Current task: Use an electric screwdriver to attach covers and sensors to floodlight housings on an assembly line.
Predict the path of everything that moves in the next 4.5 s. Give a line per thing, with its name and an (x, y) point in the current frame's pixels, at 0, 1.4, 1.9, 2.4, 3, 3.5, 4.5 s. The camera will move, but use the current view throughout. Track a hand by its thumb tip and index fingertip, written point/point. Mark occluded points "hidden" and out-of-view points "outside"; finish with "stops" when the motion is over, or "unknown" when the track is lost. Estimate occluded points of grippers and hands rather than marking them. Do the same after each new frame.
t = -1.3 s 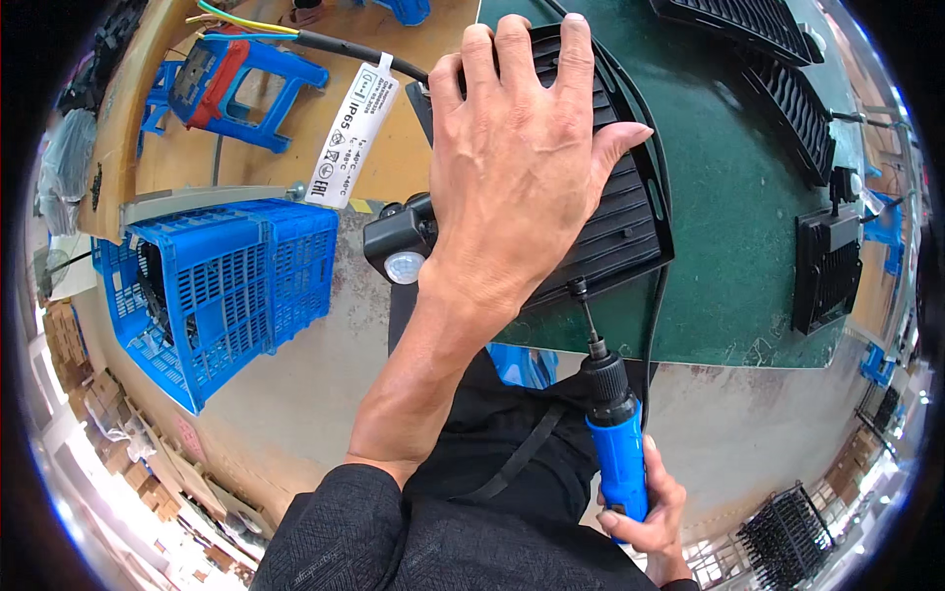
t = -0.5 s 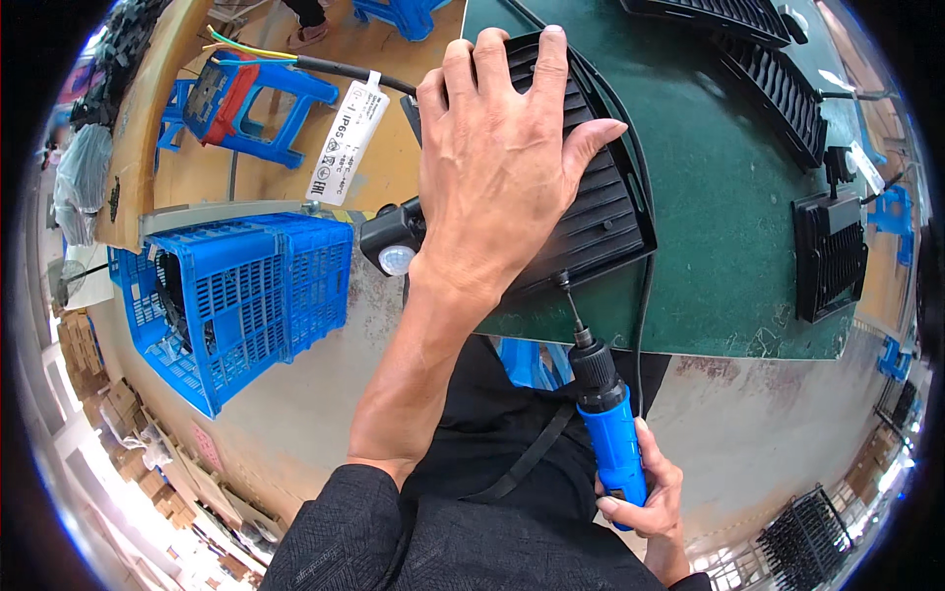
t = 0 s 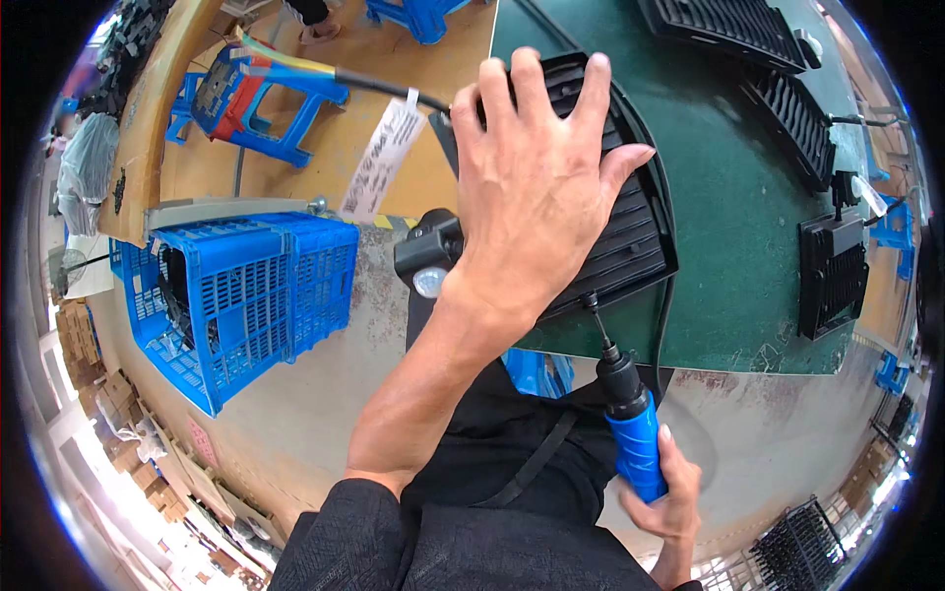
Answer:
blue electric screwdriver: (632, 424) (650, 445) (633, 440) (620, 452) (656, 450) (637, 456) (661, 453)
black floodlight with sensor: (561, 199) (605, 239) (588, 226) stops
left hand: (639, 152)/(594, 70) (599, 180)/(603, 84) (657, 194)/(647, 108) stops
right hand: (626, 477)/(662, 423) (627, 511)/(673, 442) (610, 513)/(658, 441) (601, 538)/(627, 458) (628, 531)/(683, 454) (615, 529)/(648, 452) (637, 515)/(688, 453)

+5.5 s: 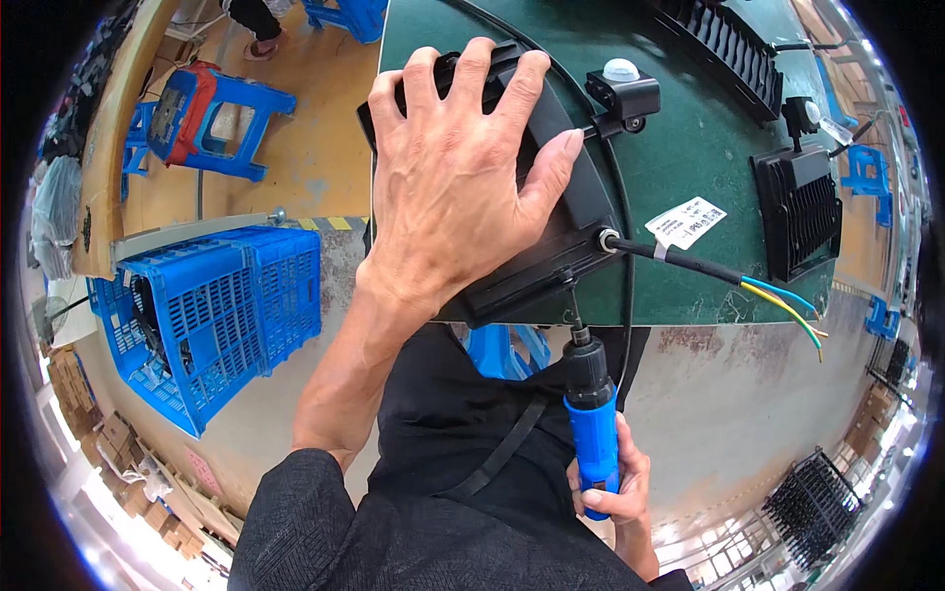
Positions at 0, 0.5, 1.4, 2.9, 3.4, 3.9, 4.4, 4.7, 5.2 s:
blue electric screwdriver: (592, 418) (637, 402) (611, 408) (605, 398) (647, 380) (666, 379) (655, 273) (601, 187) (602, 169)
black floodlight with sensor: (502, 185) (499, 182) (505, 184) (501, 182) (497, 183) (429, 172) (235, 300) (244, 464) (287, 470)
left hand: (565, 142)/(533, 62) (563, 144)/(534, 65) (570, 144)/(543, 61) (557, 133)/(530, 54) (394, 94)/(396, 93) (313, 121)/(317, 108) (177, 328)/(179, 284) (219, 497)/(194, 425) (220, 443)/(231, 401)
right hand: (579, 501)/(614, 407) (643, 484)/(663, 391) (598, 462)/(636, 409) (609, 459)/(647, 399) (655, 446)/(687, 400) (685, 435)/(711, 390) (676, 373)/(711, 307) (654, 290)/(679, 221) (644, 268)/(680, 192)

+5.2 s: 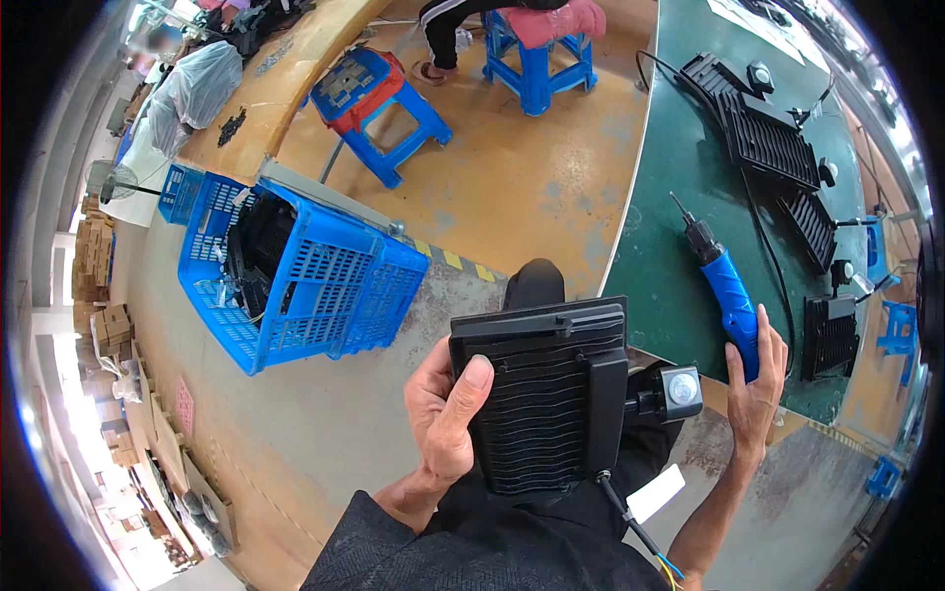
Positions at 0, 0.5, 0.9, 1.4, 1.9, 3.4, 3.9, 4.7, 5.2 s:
black floodlight with sensor: (542, 399) (558, 403) (559, 403) (553, 388) (561, 374) (517, 399) (504, 390) (524, 390) (269, 329)
left hand: (479, 364)/(495, 336) (498, 371)/(510, 341) (510, 382)/(514, 345) (524, 398)/(508, 354) (522, 395)/(529, 346) (492, 482)/(537, 344) (492, 477)/(523, 368) (538, 472)/(506, 311) (220, 343)/(258, 286)
right hand: (735, 348)/(764, 306) (736, 349)/(767, 309) (741, 358)/(768, 320) (698, 431)/(748, 354) (529, 470)/(624, 342) (513, 485)/(548, 356) (512, 483)/(531, 479) (489, 478)/(528, 422) (486, 420)/(475, 367)

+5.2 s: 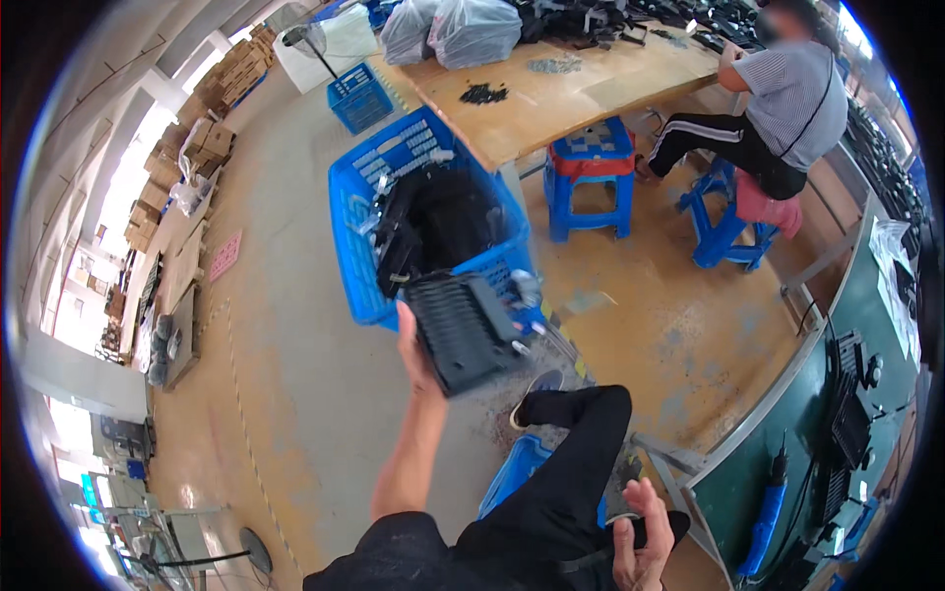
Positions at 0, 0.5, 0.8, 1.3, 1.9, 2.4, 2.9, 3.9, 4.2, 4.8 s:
blue electric screwdriver: (769, 510) (769, 510) (769, 510) (758, 508) (806, 535) (765, 580) (752, 566) (753, 559) (753, 565) (778, 586)
black floodlight with sensor: (462, 328) (403, 239) (423, 216) hidden hidden hidden hidden hidden hidden hidden
black floodlight with sensor: (852, 424) (852, 424) (852, 424) (855, 426) (790, 454) (751, 491) (756, 491) (741, 482) (737, 504) (706, 495)
left hand: (399, 301)/(475, 282) (383, 229)/(390, 231) (403, 216)/(380, 211) (824, 439)/(872, 400) (743, 482)/(813, 409) (719, 464)/(769, 483) (725, 464)/(775, 455) (720, 477)/(730, 446) (726, 471)/(727, 432) (685, 495)/(681, 460)
right hand: (624, 518)/(642, 480) (666, 468)/(695, 428) (748, 525)/(790, 510) (743, 541)/(763, 527) (786, 566)/(786, 551) outside/(747, 590) outside/(741, 575) (722, 584)/(732, 578) (719, 589)/(731, 583) outside

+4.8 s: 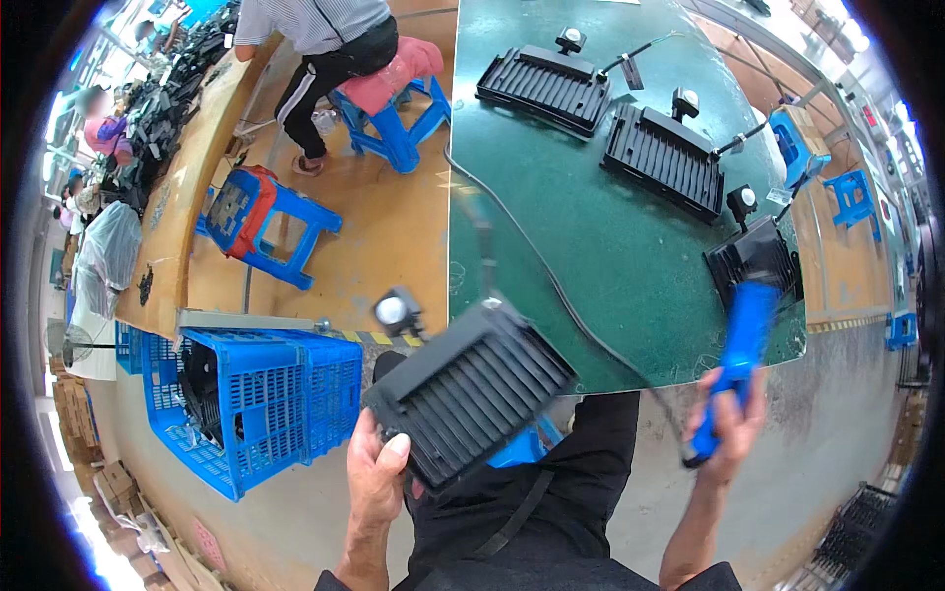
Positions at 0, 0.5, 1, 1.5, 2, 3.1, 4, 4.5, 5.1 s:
blue electric screwdriver: (743, 340) (874, 438) (864, 328) (737, 478) (595, 491) (599, 473) (580, 460) (597, 470) (613, 476)
black floodlight with sensor: (470, 392) (574, 324) (609, 368) (609, 368) (580, 296) (552, 298) (548, 304) (551, 306) (542, 315)
left hand: (401, 437)/(400, 395) (567, 413)/(585, 413) (579, 346)/(644, 301) (442, 559)/(462, 508) (650, 257)/(623, 197) (604, 237)/(558, 189) (601, 246)/(562, 193) (601, 243)/(558, 193) (595, 252)/(557, 200)
right hand: (729, 394)/(744, 350) (811, 533)/(865, 387) (864, 415)/(799, 356) (705, 581)/(682, 473) (583, 546)/(610, 488) (591, 535)/(616, 471) (566, 503)/(603, 447) (585, 519)/(621, 458) (610, 539)/(630, 463)

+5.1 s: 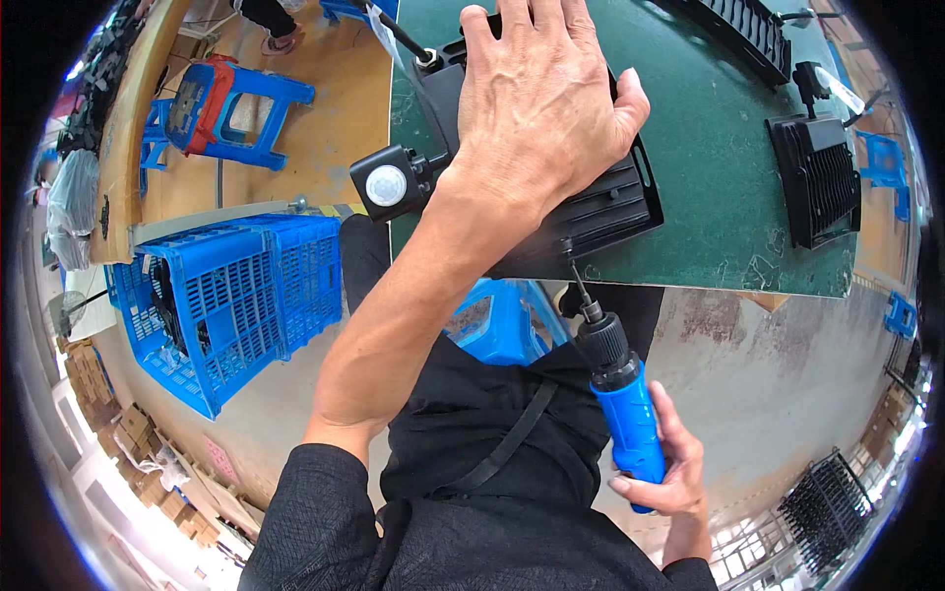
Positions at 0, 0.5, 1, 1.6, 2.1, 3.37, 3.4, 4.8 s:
blue electric screwdriver: (623, 402) (603, 407) (610, 411) (606, 411) (595, 385) (580, 383) (581, 381) (598, 350)
black floodlight with sensor: (539, 155) (540, 151) (537, 151) (546, 148) (553, 140) (581, 117) (581, 117) (542, 80)
left hand: (625, 66)/outside (624, 55)/outside (631, 67)/outside (631, 66)/outside (642, 63)/outside (587, 379)/(603, 362) (589, 379)/(604, 362) (637, 60)/outside
right hand: (609, 486)/(646, 385) (580, 483)/(618, 381) (639, 504)/(608, 394) (570, 479)/(625, 388) (563, 455)/(628, 376) (559, 490)/(613, 452) (559, 488)/(612, 450) (567, 437)/(622, 354)

